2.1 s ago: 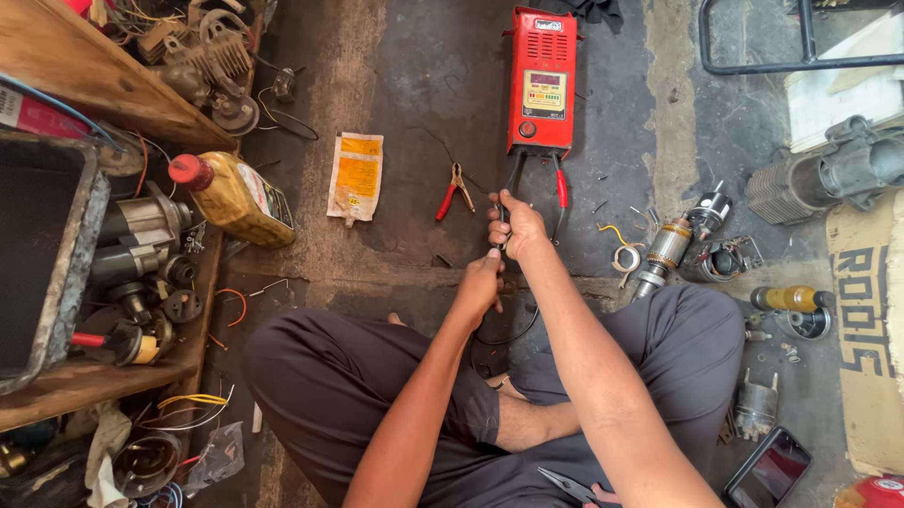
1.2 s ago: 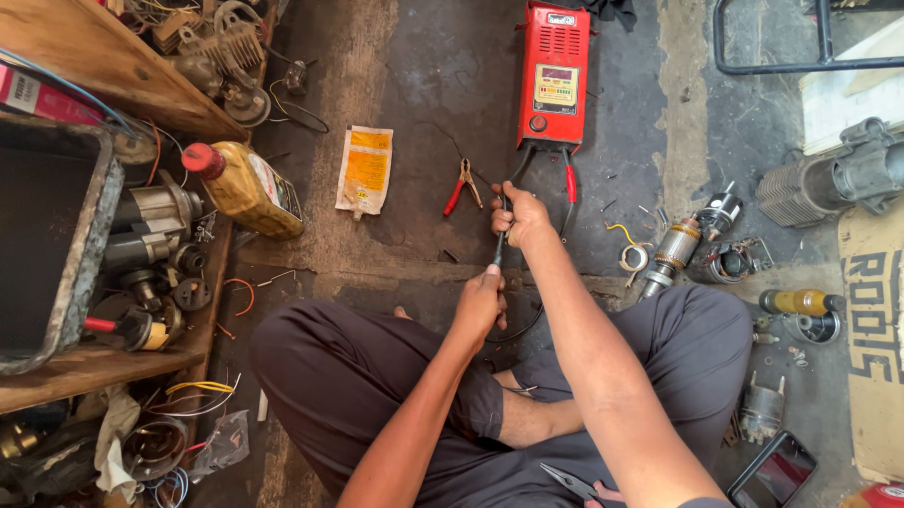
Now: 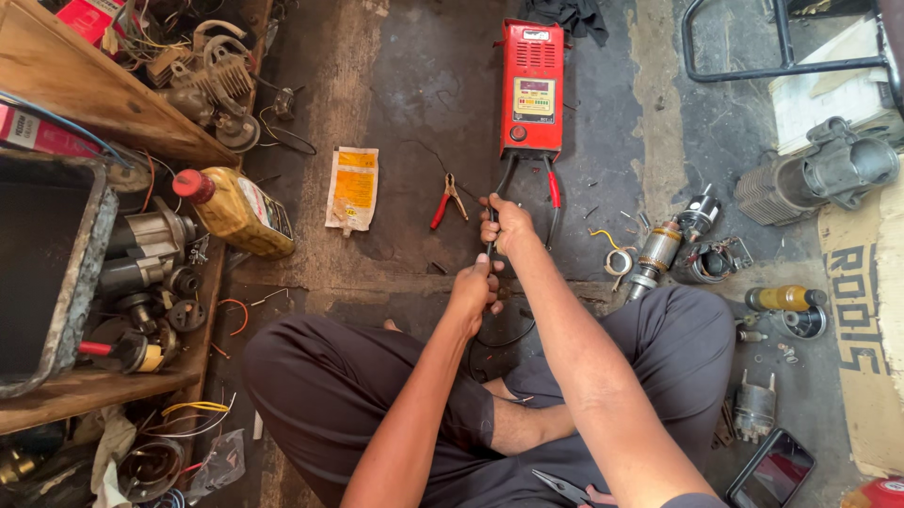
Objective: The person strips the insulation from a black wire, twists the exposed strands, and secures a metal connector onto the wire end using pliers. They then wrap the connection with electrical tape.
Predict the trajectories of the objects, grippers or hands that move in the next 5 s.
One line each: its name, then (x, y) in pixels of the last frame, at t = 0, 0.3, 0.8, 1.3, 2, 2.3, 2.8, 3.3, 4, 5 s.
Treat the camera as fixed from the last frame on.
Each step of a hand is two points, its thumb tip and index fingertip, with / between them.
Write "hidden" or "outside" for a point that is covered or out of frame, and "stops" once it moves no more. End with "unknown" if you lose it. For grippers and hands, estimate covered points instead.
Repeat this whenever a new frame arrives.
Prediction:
black wire: (492, 250) (491, 252) (480, 266) (495, 277) (502, 275) (513, 280) (515, 266) (512, 279) (481, 280) (537, 273)
bare metal clamp connector: hidden hidden hidden (500, 332) (525, 315) (529, 312) (536, 307) (531, 304) (485, 350) (554, 335)
red battery tester: (533, 87) (533, 87) (533, 87) (533, 87) (533, 87) (533, 87) (533, 87) (533, 87) (527, 109) (492, 207)
left hand: (484, 252)/(504, 267) (486, 259)/(501, 276) (478, 261)/(496, 265) (488, 218)/(511, 238) (493, 226)/(516, 253) (505, 204)/(525, 236) (501, 213)/(520, 240) (503, 204)/(513, 227) (490, 174)/(505, 190) (568, 482)/(604, 472)
right hand: (493, 194)/(483, 201) (494, 197)/(483, 203) (527, 206)/(527, 197) (495, 302)/(492, 314) (509, 303)/(507, 322) (514, 298)/(513, 317) (522, 293)/(520, 313) (513, 300)/(515, 322) (468, 337)/(469, 360) (556, 281)/(545, 297)

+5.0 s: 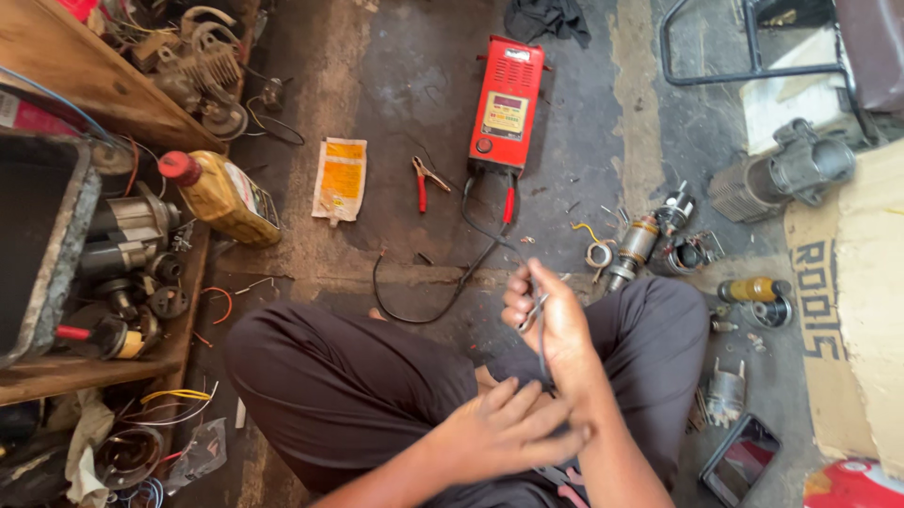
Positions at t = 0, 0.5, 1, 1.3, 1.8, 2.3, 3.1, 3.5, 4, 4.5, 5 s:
black wire: (517, 254) (443, 295) (452, 310) (450, 317) (453, 318) (450, 320) (452, 317) (448, 313) (456, 277) (466, 289) (439, 279)
bare metal clamp connector: (533, 313) (610, 334) (542, 355) (526, 356) (521, 355) (521, 357) (528, 350) (544, 354) (526, 323) (510, 295) hidden
pink-handled pliers: (568, 484) (568, 484) (568, 484) (568, 484) (568, 484) (568, 484) (568, 484) (568, 484) (568, 484) (586, 480) (559, 330)
left hand: (542, 444)/(575, 432) (493, 360)/(500, 334) (494, 372)/(509, 363) (500, 382)/(507, 373) (497, 375)/(500, 372) (500, 381)/(513, 374) (494, 370)/(512, 365) (496, 365)/(506, 359) (537, 281)/(541, 288) (549, 330)/(553, 332) (528, 306)/(518, 304)
right hand: (535, 261)/(524, 277) (586, 354)/(624, 288) (550, 380)/(554, 344) (544, 383)/(543, 362) (540, 383)/(540, 362) (539, 384)/(539, 363) (542, 377)/(549, 358) (542, 372)/(566, 337) (530, 353)/(537, 323) (594, 504)/(590, 487) (552, 374)/(534, 327)

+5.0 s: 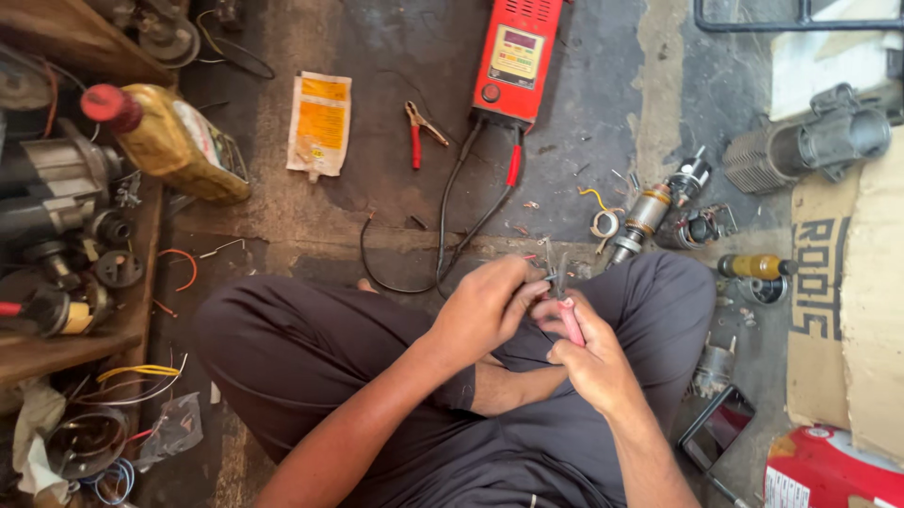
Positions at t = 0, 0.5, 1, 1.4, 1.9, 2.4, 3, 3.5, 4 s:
black wire: (441, 254) (430, 259) (456, 256) (441, 256) (461, 256) (452, 252) (497, 224) (470, 242) (500, 213)
pink-handled pliers: (565, 308) (557, 304) (556, 301) (555, 317) (556, 315) (573, 315) (535, 283) (532, 277) (519, 259)
left hand: (540, 288)/(528, 285) (539, 291)/(520, 286) (536, 299)/(537, 294) (530, 302)/(529, 295) (538, 304)/(529, 310) (542, 301)/(539, 300) (508, 250)/(518, 202) (514, 253)/(507, 264) (483, 206)/(510, 222)
right hand: (556, 353)/(539, 303) (552, 343)/(544, 317) (559, 299)/(556, 291) (560, 348)/(544, 325) (556, 317)/(549, 299) (564, 344)/(562, 342) (511, 316)/(515, 310) (521, 295)/(528, 300) (501, 299)/(504, 288)

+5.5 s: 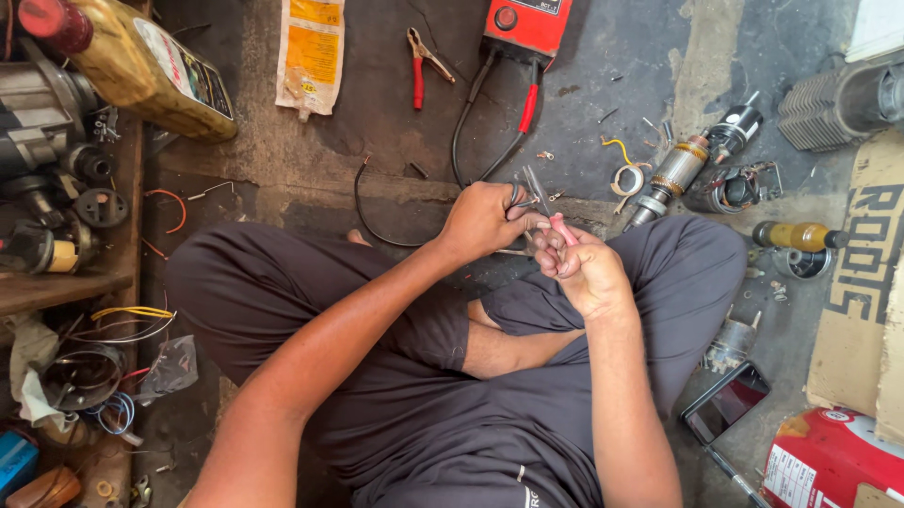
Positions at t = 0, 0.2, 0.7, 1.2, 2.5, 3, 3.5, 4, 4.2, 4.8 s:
black wire: (462, 183) (463, 178) (482, 174) (492, 176) (500, 180) (470, 222) (454, 244) stops
pink-handled pliers: (555, 220) (581, 207) (580, 401) (566, 409) stops
left hand: (536, 221)/(504, 218) (538, 204)/(507, 210) (545, 212)/(548, 210) (544, 233)/(546, 222) (540, 237)/(545, 221) (581, 281)/(597, 250) (569, 275)/(573, 259) (564, 271)/(571, 257) (567, 277)/(574, 264) (567, 280)/(572, 274)
right hand: (569, 270)/(550, 242) (574, 244)/(569, 212) (587, 438)/(590, 400) (564, 243)/(574, 227) (588, 241)/(595, 238) (599, 266)/(609, 267) (590, 262)/(605, 269) (606, 278)/(601, 258) (614, 287)/(599, 267) (598, 278)/(600, 265)

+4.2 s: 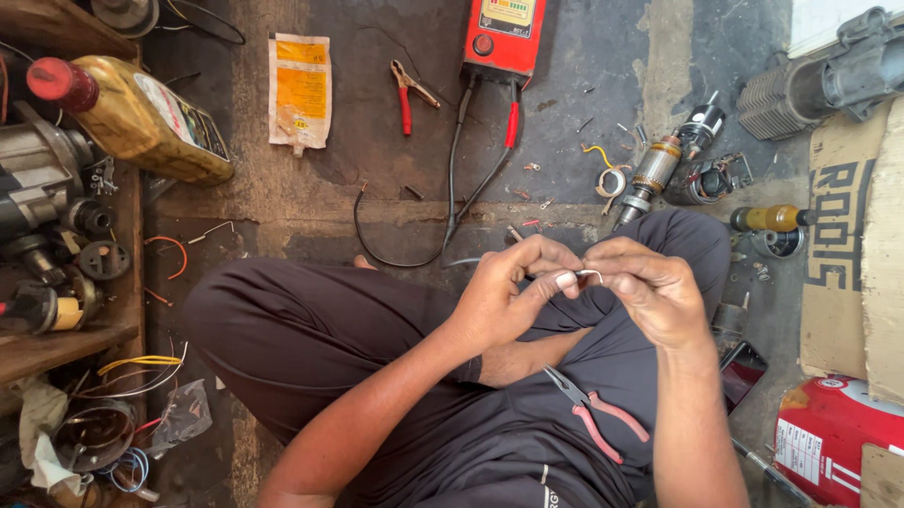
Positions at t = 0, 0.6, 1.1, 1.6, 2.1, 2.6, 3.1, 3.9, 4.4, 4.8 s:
black wire: (458, 262) (456, 259) (458, 260) (417, 230) (435, 201) (475, 223) (479, 219) (523, 264) (519, 196) (520, 198)
bare metal clamp connector: (514, 234) (514, 234) (514, 234) (514, 234) (518, 250) hidden (581, 251) (481, 218) (546, 234) (559, 230)
left hand: (570, 277)/(575, 265) (570, 281)/(574, 274) (575, 284)/(569, 268) (529, 239)/(527, 225) (504, 220)/(501, 202) (522, 237)/(552, 241) (538, 243)/(556, 230) (492, 208)/(483, 197) (520, 229)/(506, 216) (523, 234)/(505, 217)
right hand: (614, 282)/(597, 265) (597, 276)/(597, 263) (596, 279)/(593, 269) (551, 244)/(558, 218) (521, 262)/(527, 244) (591, 256)/(597, 232) (581, 260)/(605, 210) (556, 252)/(557, 227) (569, 242)/(573, 234) (577, 247)/(584, 236)

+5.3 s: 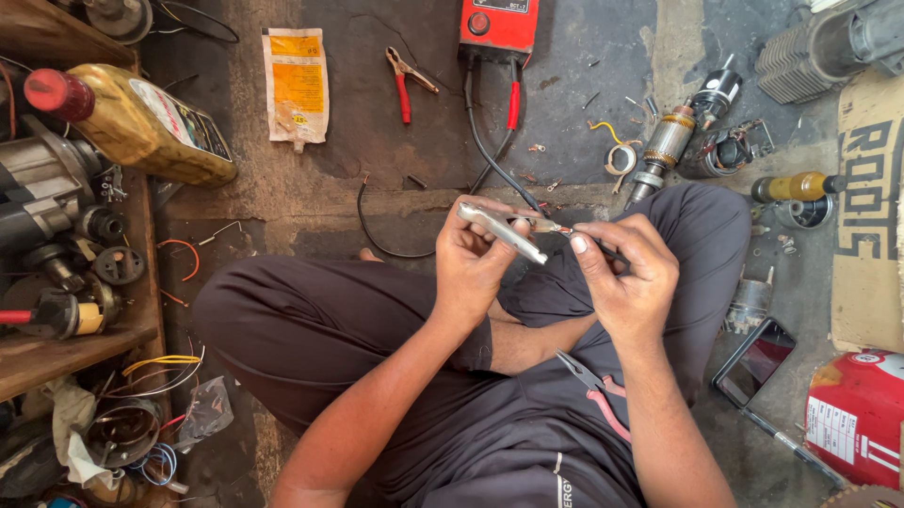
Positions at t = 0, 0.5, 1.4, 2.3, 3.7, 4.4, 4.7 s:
black wire: (520, 190) (544, 198) (545, 201) (533, 195) (507, 199) (538, 199) (540, 197)
bare metal clamp connector: (503, 229) (511, 235) (523, 260) (490, 224) (525, 278) stops
left hand: (521, 227)/(505, 214) (526, 234)/(506, 228) (544, 275)/(535, 278) (552, 269)/(580, 245) (526, 284)/(539, 252) (540, 274)/(550, 263) (537, 273)/(547, 263)
right hand: (575, 237)/(585, 227) (567, 246)/(580, 239) (564, 268)/(575, 256) (589, 260)/(583, 246) (555, 265)/(558, 252) (579, 273)/(586, 253) (584, 269)/(590, 251)

